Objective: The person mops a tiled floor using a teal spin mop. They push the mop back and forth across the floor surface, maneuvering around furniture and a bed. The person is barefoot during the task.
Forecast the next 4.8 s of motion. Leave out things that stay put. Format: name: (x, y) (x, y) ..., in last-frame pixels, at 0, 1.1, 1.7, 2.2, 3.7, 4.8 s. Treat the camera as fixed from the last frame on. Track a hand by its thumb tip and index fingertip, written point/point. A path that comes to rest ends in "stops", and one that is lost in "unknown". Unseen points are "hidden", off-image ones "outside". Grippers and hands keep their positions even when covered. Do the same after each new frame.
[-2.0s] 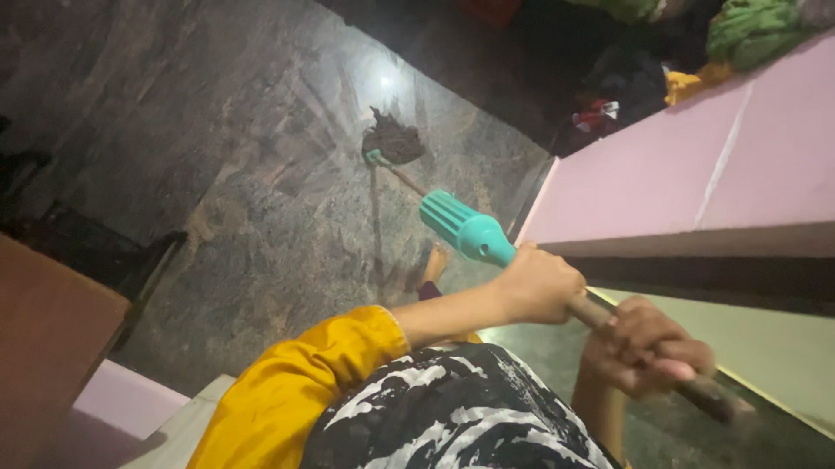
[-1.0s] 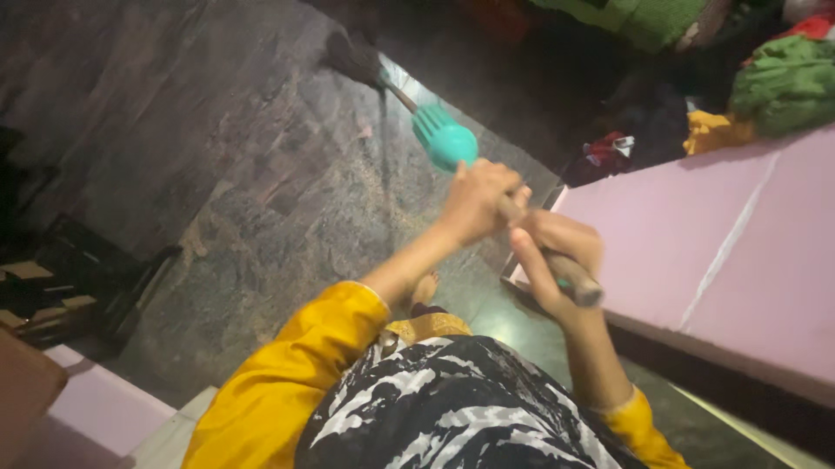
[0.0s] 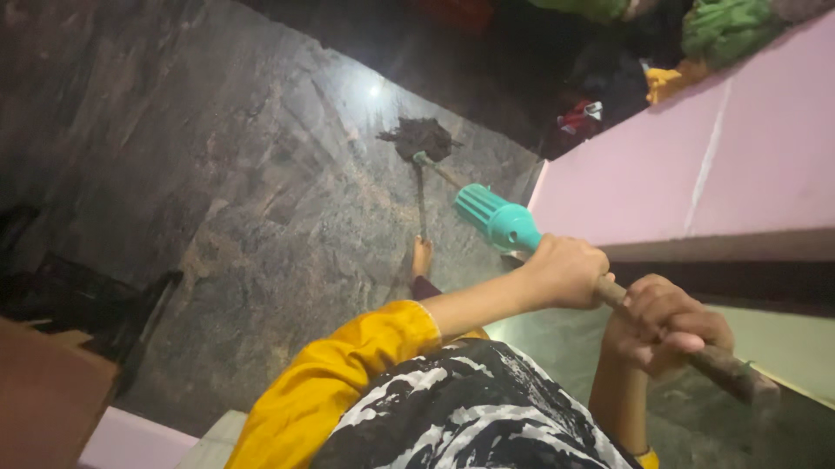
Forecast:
teal spin mop: (504, 221) (481, 133) (475, 227) (504, 97) (500, 188) (536, 134)
left hand: (611, 285)/(587, 283) (529, 210)/(514, 213) (550, 329)/(525, 323) (532, 184)/(519, 178) (503, 281)/(498, 273) (517, 200)/(519, 190)
right hand: (694, 353)/(672, 330) (509, 213)/(510, 228) (578, 389)/(567, 385) (530, 181)/(530, 190) (495, 284)/(499, 299) (484, 195)/(494, 206)

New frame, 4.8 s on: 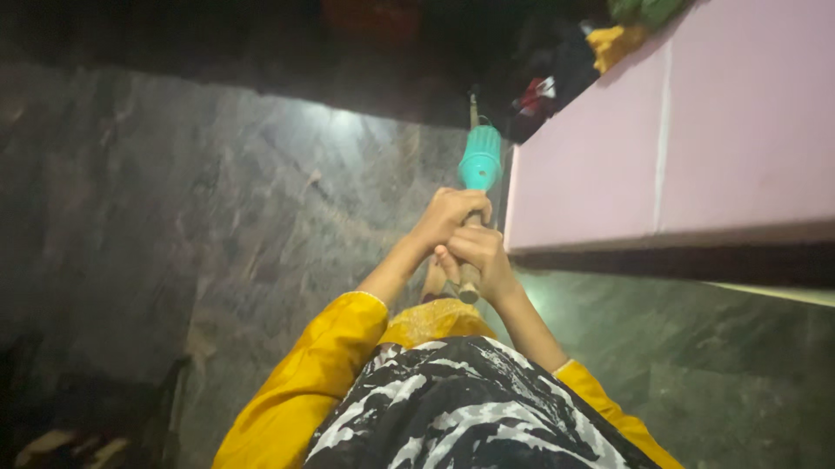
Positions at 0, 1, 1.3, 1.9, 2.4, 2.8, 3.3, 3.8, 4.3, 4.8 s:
teal spin mop: (480, 163) (469, 296) (521, 234) (520, 346) outside outside (492, 261) (510, 352) outside (491, 382)
left hand: (482, 229)/(482, 219) (483, 350)/(473, 344) (527, 307)/(521, 299) (527, 386)/(519, 379) outside outside (558, 280)/(549, 275) (570, 343)/(563, 339) outside (630, 361)/(607, 352)
right hand: (439, 249)/(453, 257) (401, 443)/(443, 429) (482, 364)/(512, 360) (463, 458)/(495, 454) outside outside (600, 354)/(594, 340) outside/(611, 449) outside (703, 420)/(697, 411)

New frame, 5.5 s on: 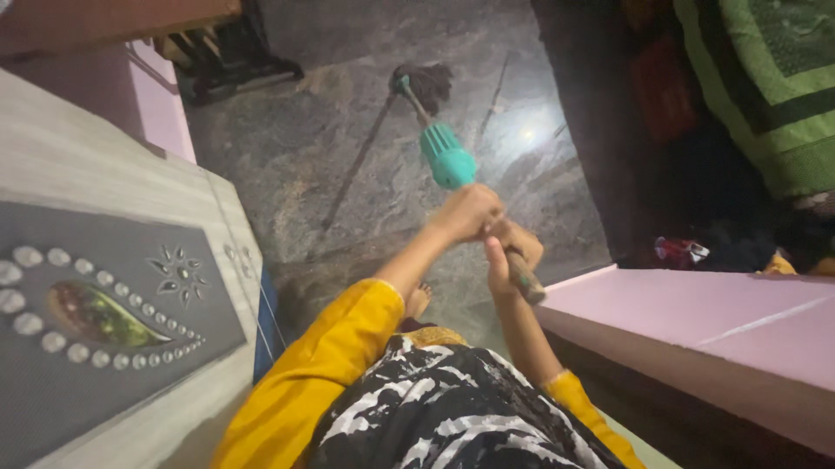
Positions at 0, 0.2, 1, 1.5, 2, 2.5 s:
teal spin mop: (449, 160) (449, 220) (421, 268) (414, 127) (390, 126) (448, 253)
left hand: (495, 223)/(493, 217) (508, 283)/(506, 274) (508, 331)/(505, 322) (491, 177)/(490, 176) (467, 172)/(458, 171) (552, 297)/(543, 294)
right hand: (489, 236)/(500, 254) (508, 328)/(512, 333) (532, 378)/(527, 375) (518, 173)/(513, 188) (461, 176)/(465, 187) (569, 345)/(573, 358)

